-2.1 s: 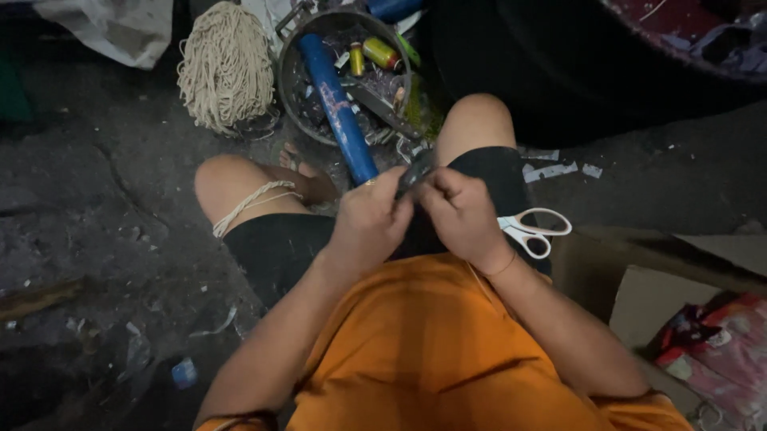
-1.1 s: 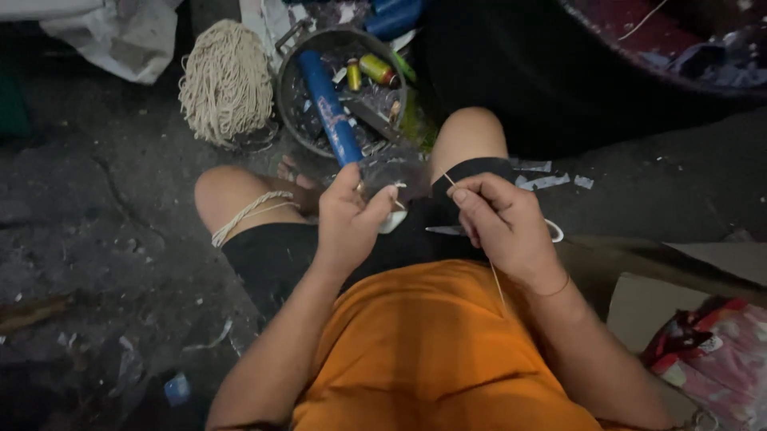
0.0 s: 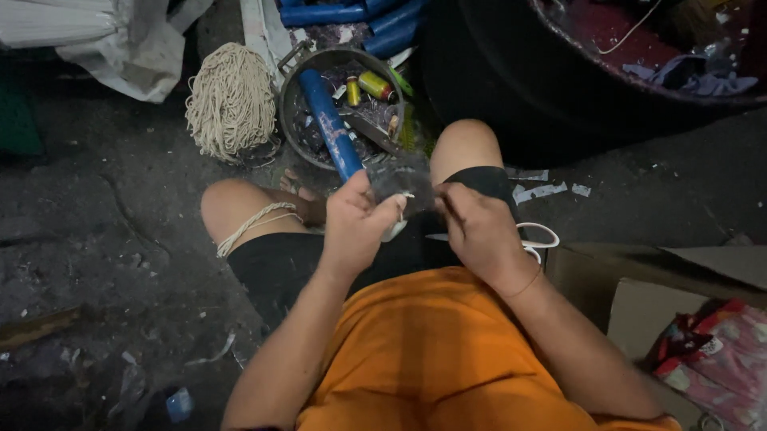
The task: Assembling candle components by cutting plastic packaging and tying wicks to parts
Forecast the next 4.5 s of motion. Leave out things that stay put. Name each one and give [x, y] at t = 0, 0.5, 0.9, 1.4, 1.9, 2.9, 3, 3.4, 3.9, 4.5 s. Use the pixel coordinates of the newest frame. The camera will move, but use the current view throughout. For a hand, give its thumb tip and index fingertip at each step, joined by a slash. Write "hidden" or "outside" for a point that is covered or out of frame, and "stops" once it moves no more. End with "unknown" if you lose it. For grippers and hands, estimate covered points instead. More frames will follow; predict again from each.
dark translucent plastic square: [400, 183] [380, 189] [387, 184] [397, 178] [488, 201] [434, 173] [417, 174] [402, 184] [416, 192] [373, 190]
short white wick string: [403, 204] [378, 203] [386, 201] [402, 199] [484, 212] [433, 189] [423, 186] [413, 194] [420, 207] hidden
thin wooden stick: hidden hidden hidden hidden hidden [479, 211] [471, 210] [427, 206] [426, 215] hidden
left hand: [396, 199]/[391, 185] [384, 198]/[377, 174] [381, 188]/[383, 171] [397, 182]/[393, 175] [484, 201]/[481, 194] [435, 180]/[430, 167] [420, 182]/[414, 167] [396, 196]/[385, 187] [413, 209]/[410, 192] [373, 191]/[364, 174]
right hand: [433, 200]/[428, 191] [420, 202]/[412, 196] [420, 195]/[412, 184] [425, 191]/[428, 181] [516, 205]/[516, 198] [488, 213]/[475, 195] [490, 210]/[475, 188] [429, 211]/[420, 207] [429, 212]/[428, 218] [463, 167]/[456, 171]

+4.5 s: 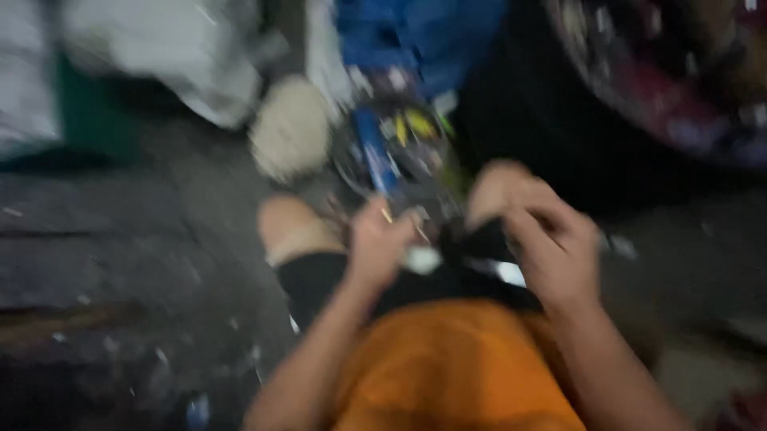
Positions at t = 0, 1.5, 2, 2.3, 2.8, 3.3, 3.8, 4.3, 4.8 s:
dark translucent plastic square: [417, 213] [413, 204] [426, 206] [438, 213] [410, 215] [435, 217] [427, 235] [411, 240] [415, 228]
short white wick string: hidden [420, 213] [434, 220] [437, 223] [409, 224] [410, 255] [402, 262] [393, 269] [407, 254]
left hand: [417, 214]/[410, 198] [407, 214]/[400, 196] [425, 220]/[411, 214] [432, 225]/[420, 217] [405, 218]/[399, 199] [404, 243]/[408, 211] [408, 267]/[416, 255] [402, 252]/[405, 235] [407, 240]/[406, 220]
right hand: [507, 198]/[500, 201] [455, 239]/[448, 235] [447, 234]/[443, 232] [451, 232]/[447, 238] [448, 225]/[440, 218] [471, 221]/[469, 212] [444, 234]/[445, 232] [420, 239]/[426, 244] [448, 218]/[445, 218]

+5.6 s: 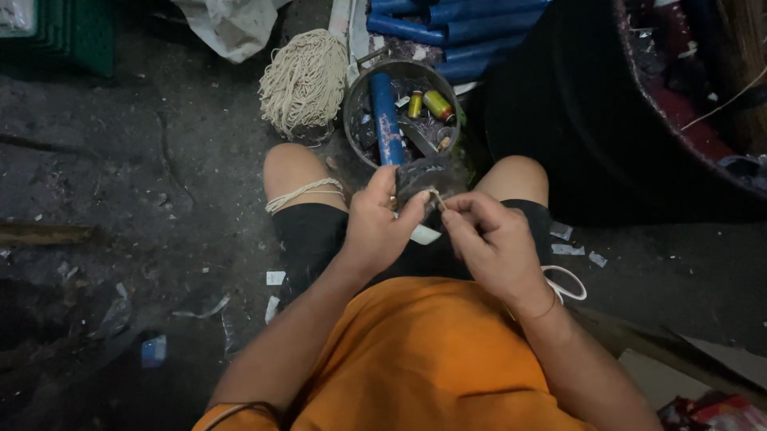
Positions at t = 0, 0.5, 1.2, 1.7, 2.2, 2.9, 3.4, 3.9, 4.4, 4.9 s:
dark translucent plastic square: [425, 186] [428, 187] [430, 184] [421, 185] [423, 190] [426, 196] [425, 203] [400, 180] [408, 189] [415, 197]
short white wick string: [431, 193] [433, 195] [430, 195] [425, 197] [428, 203] [429, 206] [425, 206] [421, 206] [416, 206] [422, 212]
thin wooden stick: [442, 205] [443, 207] [440, 206] [435, 206] [438, 210] [436, 215] [434, 213] [432, 212] stops
left hand: [423, 193]/[415, 178] [423, 197]/[414, 183] [419, 192]/[413, 177] [410, 196]/[402, 189] [413, 199]/[407, 194] [416, 206]/[411, 203] [422, 212]/[421, 198] [398, 193]/[397, 183] [408, 200]/[405, 189] [408, 208]/[402, 209]

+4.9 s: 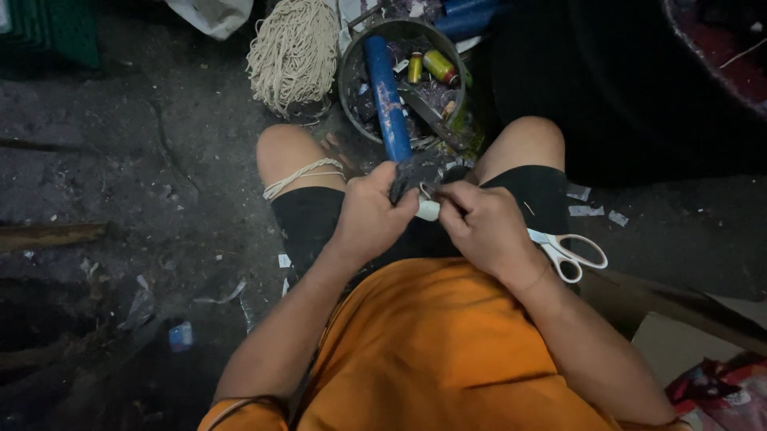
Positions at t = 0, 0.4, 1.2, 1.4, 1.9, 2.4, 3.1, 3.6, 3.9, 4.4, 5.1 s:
dark translucent plastic square: [416, 175] [406, 166] [414, 174] [420, 177] [419, 183] [426, 199] [428, 207] [406, 205] [414, 198] [417, 215] [422, 208]
short white wick string: [424, 190] [416, 180] [424, 186] [420, 181] [408, 166] [430, 187] [459, 174] [449, 173] [427, 194] [426, 187] [427, 183]
left hand: [409, 188]/[403, 189] [401, 178]/[398, 171] [406, 183]/[403, 180] [415, 188]/[410, 186] [404, 186]/[403, 178] [406, 196]/[430, 194] [436, 193]/[439, 189] [423, 197]/[432, 185] [426, 173]/[433, 170] [424, 179]/[429, 181] [428, 184]/[428, 188]
right hand: [442, 198]/[433, 192] [438, 200]/[433, 198] [443, 198]/[437, 195] [441, 203]/[439, 203] [489, 176]/[483, 169] [441, 184]/[434, 178] [484, 152]/[484, 145] [484, 150]/[485, 154] [426, 205]/[427, 202] [436, 184]/[431, 179] [428, 190]/[423, 184]

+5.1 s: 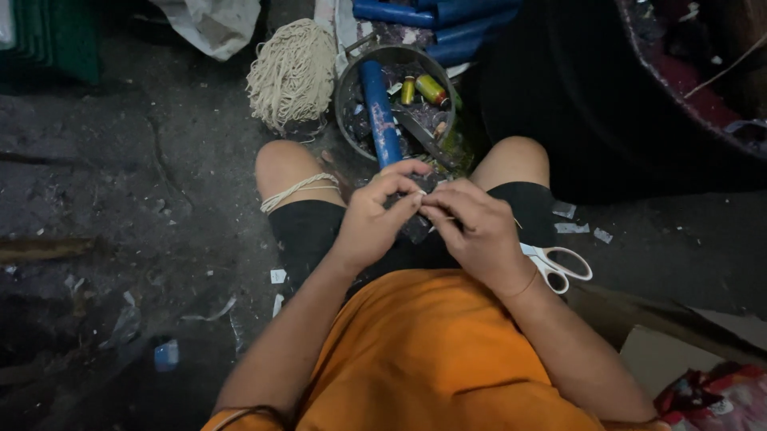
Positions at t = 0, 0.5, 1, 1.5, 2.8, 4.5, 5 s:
dark translucent plastic square: [418, 219] [421, 225] [421, 218] [432, 224] [443, 228] hidden hidden
short white wick string: [423, 195] [434, 202] [426, 195] [436, 198] [454, 198] hidden hidden
left hand: [424, 197]/[424, 200] [433, 212]/[434, 208] [428, 199]/[426, 201] [437, 204]/[436, 204] [445, 216]/[446, 215] [389, 178]/[388, 175] [403, 187]/[399, 185]
right hand: [424, 202]/[419, 196] [441, 199]/[436, 197] [523, 223]/[529, 217] [502, 210]/[501, 205] [461, 200]/[465, 194] outside [678, 25]/[657, 10]

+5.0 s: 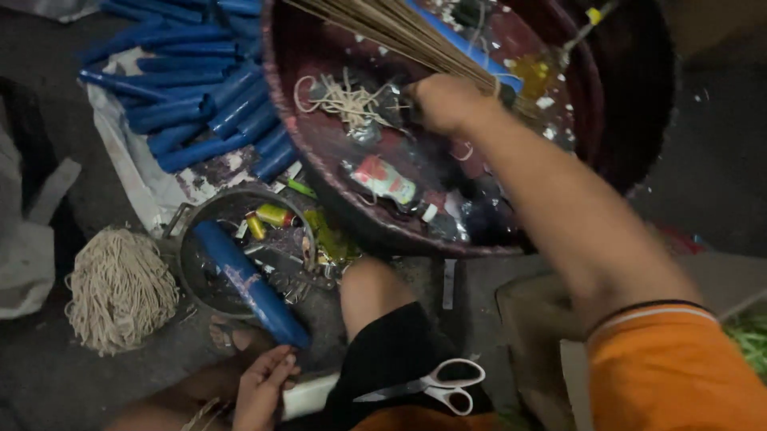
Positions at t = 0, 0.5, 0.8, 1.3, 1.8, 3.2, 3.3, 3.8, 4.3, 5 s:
dark gray plastic piece: hidden hidden hidden [333, 324] [303, 429] [281, 304] [278, 316] [312, 399] [315, 396] [285, 372]
left hand: [289, 357]/[287, 349] [280, 360]/[280, 351] [294, 354]/[294, 348] [277, 408]/[297, 364] outside [284, 299]/[277, 299] [276, 308]/[273, 310] [308, 394]/[289, 394] [278, 375]/[282, 407] [277, 378]/[276, 363]
right hand: [428, 112]/[406, 100] [452, 120]/[448, 111] [462, 103]/[464, 102] [375, 313]/[361, 284] outside/[299, 390] [278, 302]/[285, 294] [286, 306]/[289, 297] [293, 366]/[308, 377] [300, 359]/[314, 371] [472, 146]/[483, 133]

